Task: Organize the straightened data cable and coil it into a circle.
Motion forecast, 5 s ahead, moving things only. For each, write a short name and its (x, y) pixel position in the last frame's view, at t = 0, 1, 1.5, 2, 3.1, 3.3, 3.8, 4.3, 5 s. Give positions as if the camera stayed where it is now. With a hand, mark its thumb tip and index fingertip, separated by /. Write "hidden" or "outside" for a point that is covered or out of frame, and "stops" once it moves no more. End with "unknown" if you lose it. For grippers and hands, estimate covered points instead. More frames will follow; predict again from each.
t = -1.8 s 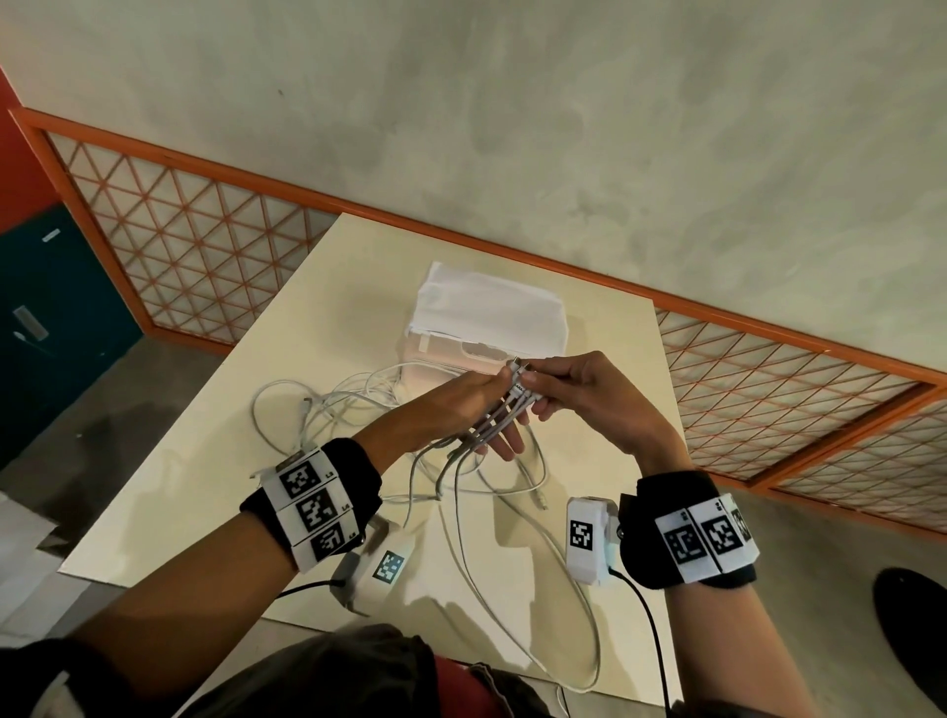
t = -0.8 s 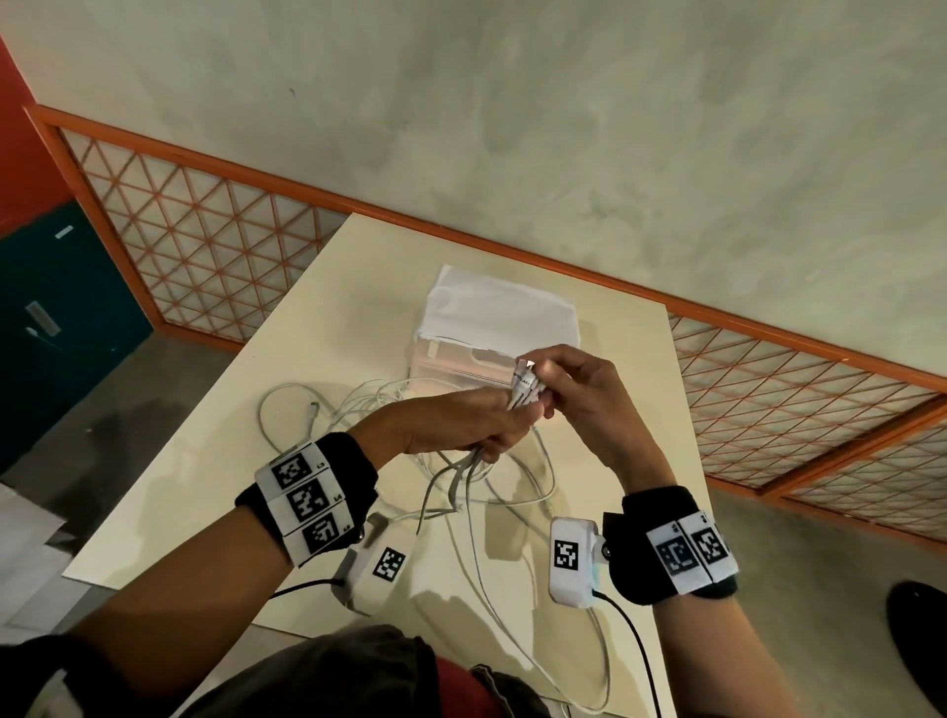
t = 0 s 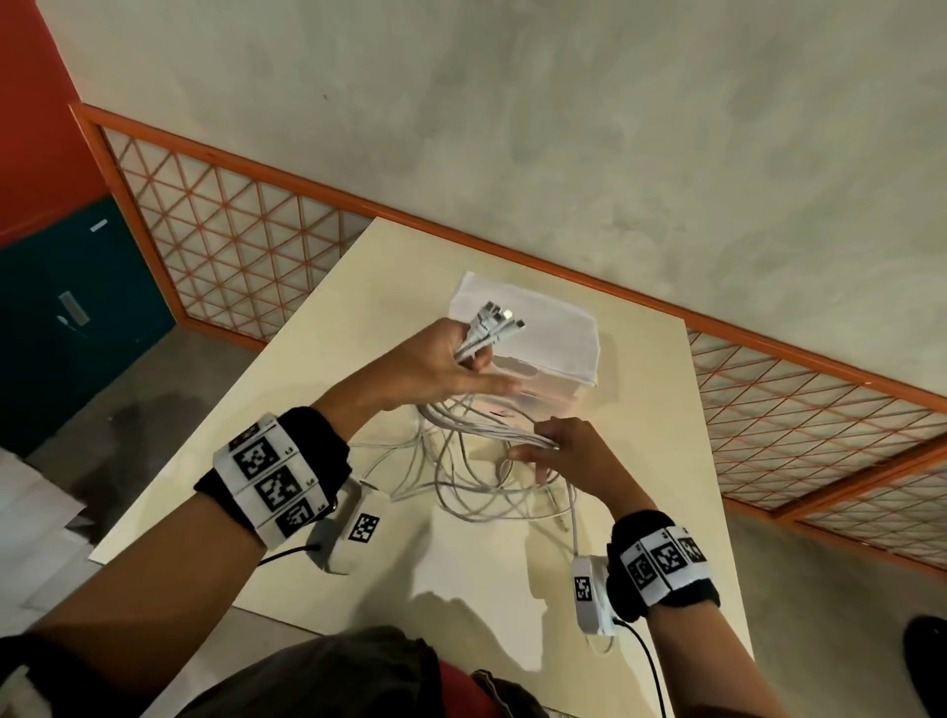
bundle of white data cables: (476, 432) (507, 352) (512, 402) (478, 464) (510, 408) (515, 428) (521, 425) (522, 423) (516, 395)
left hand: (515, 391)/(474, 375) (438, 284)/(433, 300) (417, 415)/(382, 421) (474, 378)/(481, 396) (472, 306)/(426, 322) (506, 339)/(463, 350) (486, 308)/(450, 321) (507, 305)/(465, 321) (387, 350)/(374, 361)
right hand: (504, 451)/(527, 463) (525, 402)/(552, 430) (568, 398)/(558, 444) (499, 430)/(512, 478) (577, 418)/(538, 456) (536, 442)/(522, 482) (563, 486)/(545, 479) (499, 437)/(502, 450) (607, 384)/(610, 440)

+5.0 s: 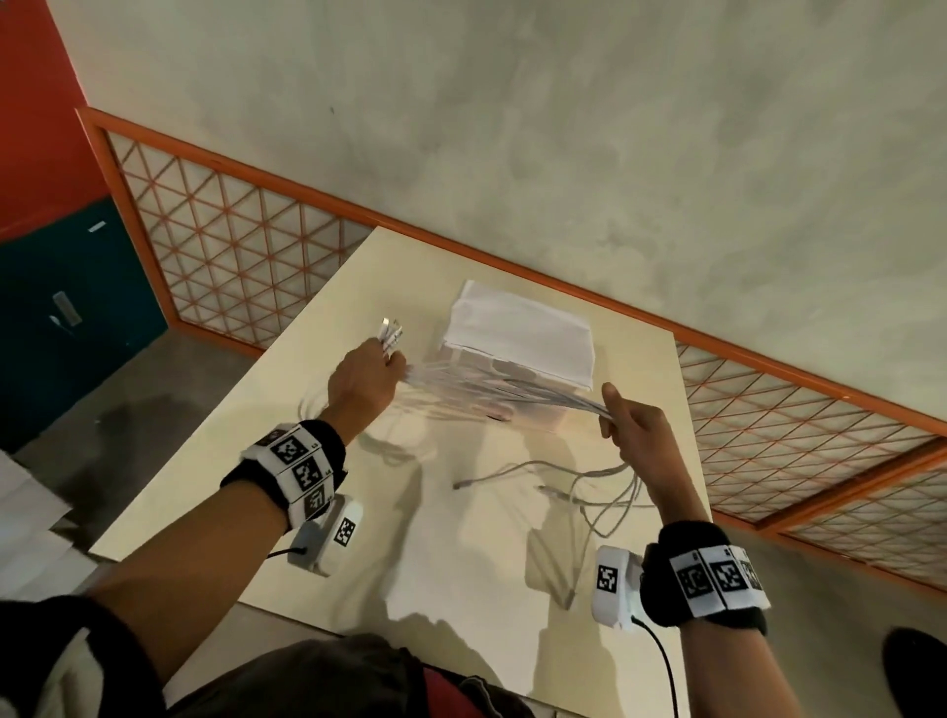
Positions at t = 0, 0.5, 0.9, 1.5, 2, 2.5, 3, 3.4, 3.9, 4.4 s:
bundle of white data cables: (518, 395) (509, 448) (514, 392) (537, 363) (523, 451) (486, 417) (467, 436) (482, 443) (516, 419) (525, 410)
left hand: (394, 350)/(380, 361) (538, 413)/(548, 396) (525, 337)/(519, 309) (507, 373)/(500, 361) (524, 417)/(516, 392) (545, 320)/(514, 346) (407, 306)/(410, 331) (443, 376)/(414, 388) (492, 351)/(479, 397) (486, 322)/(472, 355)
right hand: (604, 385)/(607, 439) (551, 367)/(556, 418) (551, 433)/(584, 450) (617, 387)/(608, 394) (580, 503)/(596, 490) (465, 440)/(468, 396) (459, 365)/(475, 412) (476, 353)/(511, 382) (527, 317)/(538, 357) (542, 365)/(532, 421)

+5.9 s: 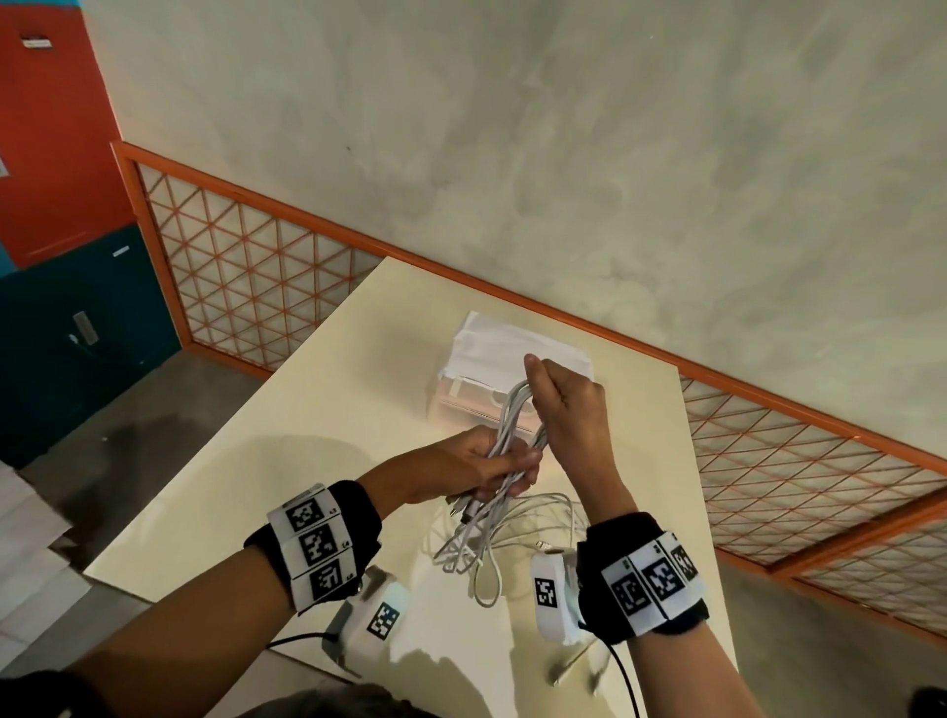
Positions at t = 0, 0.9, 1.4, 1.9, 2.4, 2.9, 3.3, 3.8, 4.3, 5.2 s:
bundle of white data cables: (496, 496) (449, 436) (455, 454) (501, 430) (505, 439) (510, 445) (500, 423) (523, 447) (536, 450) (504, 437)
left hand: (541, 450)/(530, 486) (451, 348)/(459, 377) (451, 347)/(451, 378) (524, 386)/(512, 417) (541, 396)/(534, 444) (540, 414)/(526, 455) (527, 396)/(516, 430) (540, 403)/(529, 462) (559, 458)/(534, 490) (530, 410)/(525, 431)
right hand: (528, 356)/(550, 403) (438, 450)/(430, 473) (529, 460)/(514, 478) (532, 429)/(537, 418) (526, 426)/(530, 413) (522, 434)/(543, 422) (555, 417)/(578, 457) (566, 387)/(576, 436) (559, 387)/(572, 393) (566, 371)/(508, 376)

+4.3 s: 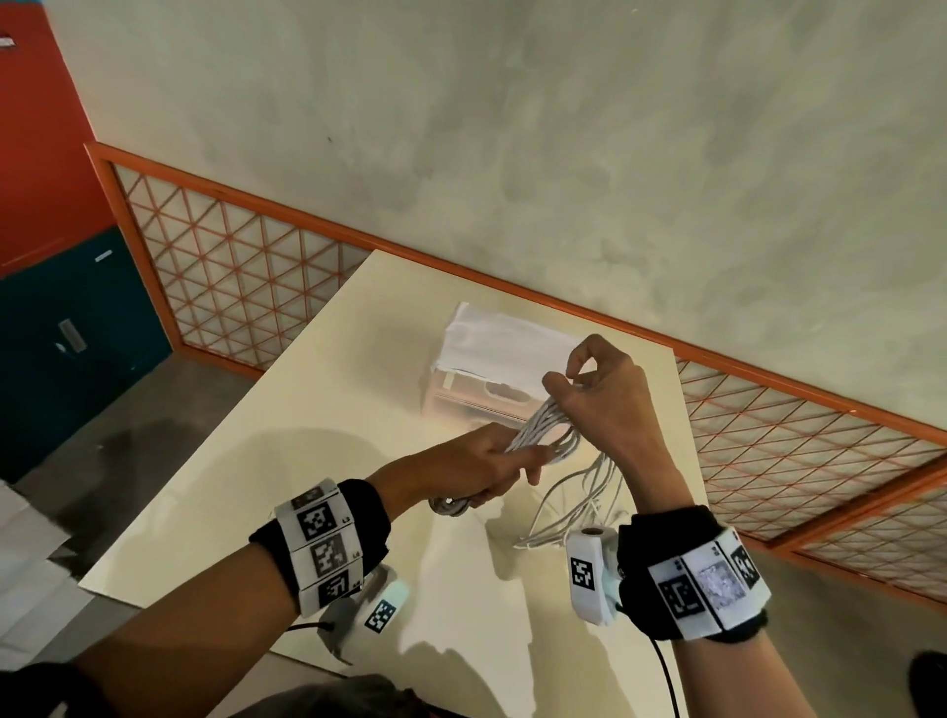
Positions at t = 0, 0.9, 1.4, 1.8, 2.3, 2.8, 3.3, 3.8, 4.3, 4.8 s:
bundle of white data cables: (530, 441) (497, 429) (492, 415) (459, 379) (455, 373) (441, 372) (425, 384) (480, 394) (497, 414) (492, 421)
left hand: (553, 448)/(529, 481) (522, 400)/(518, 422) (523, 387)/(524, 420) (474, 345)/(481, 374) (471, 336)/(483, 351) (455, 334)/(448, 360) (424, 326)/(419, 349) (512, 360)/(500, 379) (545, 389)/(550, 421) (534, 406)/(527, 435)
right hand: (551, 376)/(564, 382) (557, 360)/(499, 366) (542, 366)/(473, 396) (484, 407)/(466, 392) (462, 419)/(450, 372) (449, 453)/(447, 379) (488, 474)/(463, 441) (497, 443)/(527, 409) (496, 452)/(546, 374) (492, 446)/(555, 382)

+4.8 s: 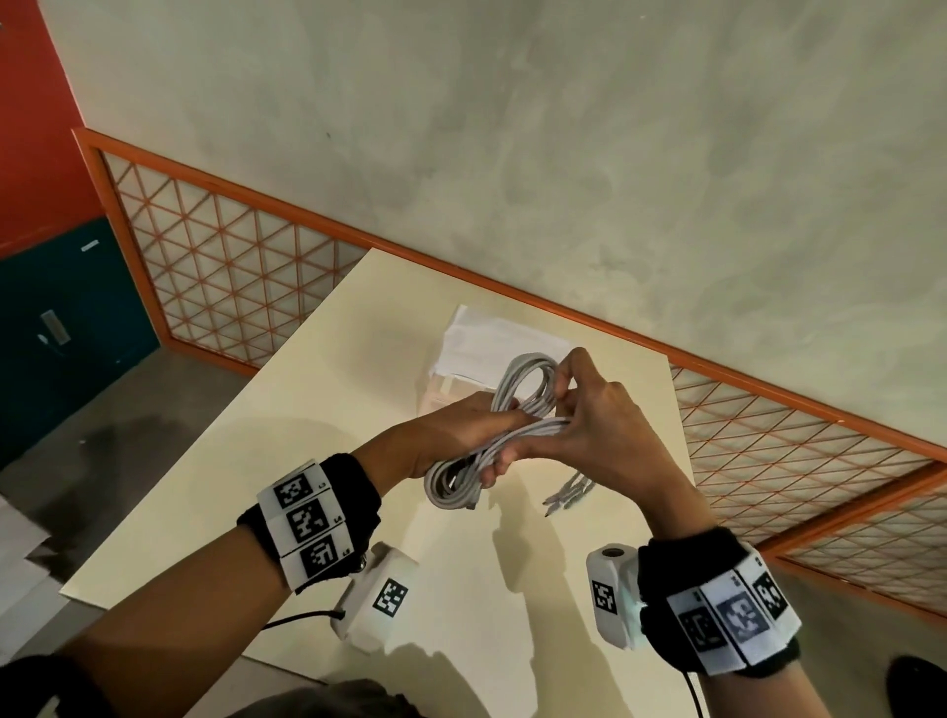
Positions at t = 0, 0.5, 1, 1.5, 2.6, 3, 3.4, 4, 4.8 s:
bundle of white data cables: (496, 432) (492, 438) (518, 452) (518, 459) (528, 459) (518, 453) (508, 453) (510, 474) (512, 433)
left hand: (538, 417)/(530, 447) (532, 405)/(505, 444) (536, 412)/(519, 469) (562, 435)/(533, 477) (572, 439)/(574, 428) (552, 443)/(561, 429) (546, 437)/(554, 439) (546, 466)/(570, 472) (549, 406)/(554, 424)
right hand: (496, 459)/(560, 394) (569, 379)/(597, 432) (565, 382)/(587, 418) (570, 358)/(588, 415) (614, 375)/(532, 395) (621, 371)/(524, 377) (539, 406)/(518, 410) (549, 459)/(539, 403) (487, 457)/(486, 427)

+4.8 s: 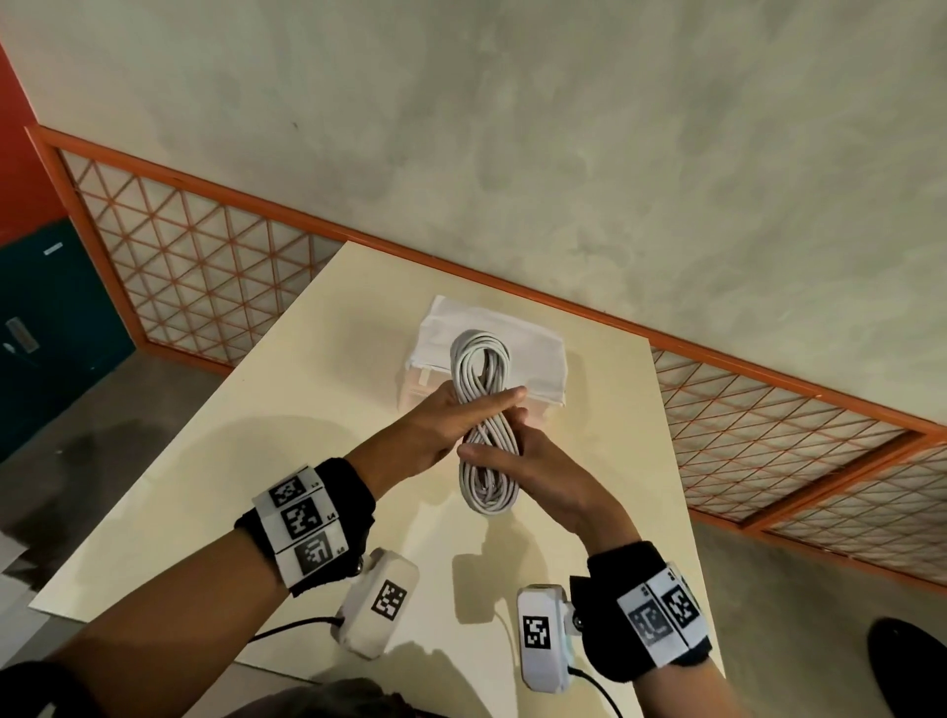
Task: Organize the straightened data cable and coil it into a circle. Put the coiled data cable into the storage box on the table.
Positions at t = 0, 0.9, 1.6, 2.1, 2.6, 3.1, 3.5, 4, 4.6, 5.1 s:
bundle of white data cables: (485, 422) (504, 435) (508, 456) (495, 480) (503, 489) (501, 505) (513, 499) (543, 500) (545, 475) (483, 435)
clear plastic storage box drawer: hidden hidden hidden hidden hidden (469, 421) (469, 421) (481, 421) (465, 431) (443, 432)
left hand: (521, 393)/(527, 411) (559, 410)/(544, 411) (534, 387)/(528, 354) (519, 376)/(499, 398) (511, 372)/(501, 406) (517, 395)/(496, 425) (513, 409)/(504, 430) (464, 400)/(493, 422) (453, 431)/(470, 450) (445, 450)/(462, 470)
right hand: (460, 447)/(459, 417) (467, 453)/(458, 440) (478, 471)/(493, 475) (475, 491)/(484, 495) (482, 506)/(480, 499) (459, 501)/(480, 505) (481, 476)/(497, 499) (520, 480)/(529, 506) (516, 461)/(531, 485) (451, 438)/(461, 442)

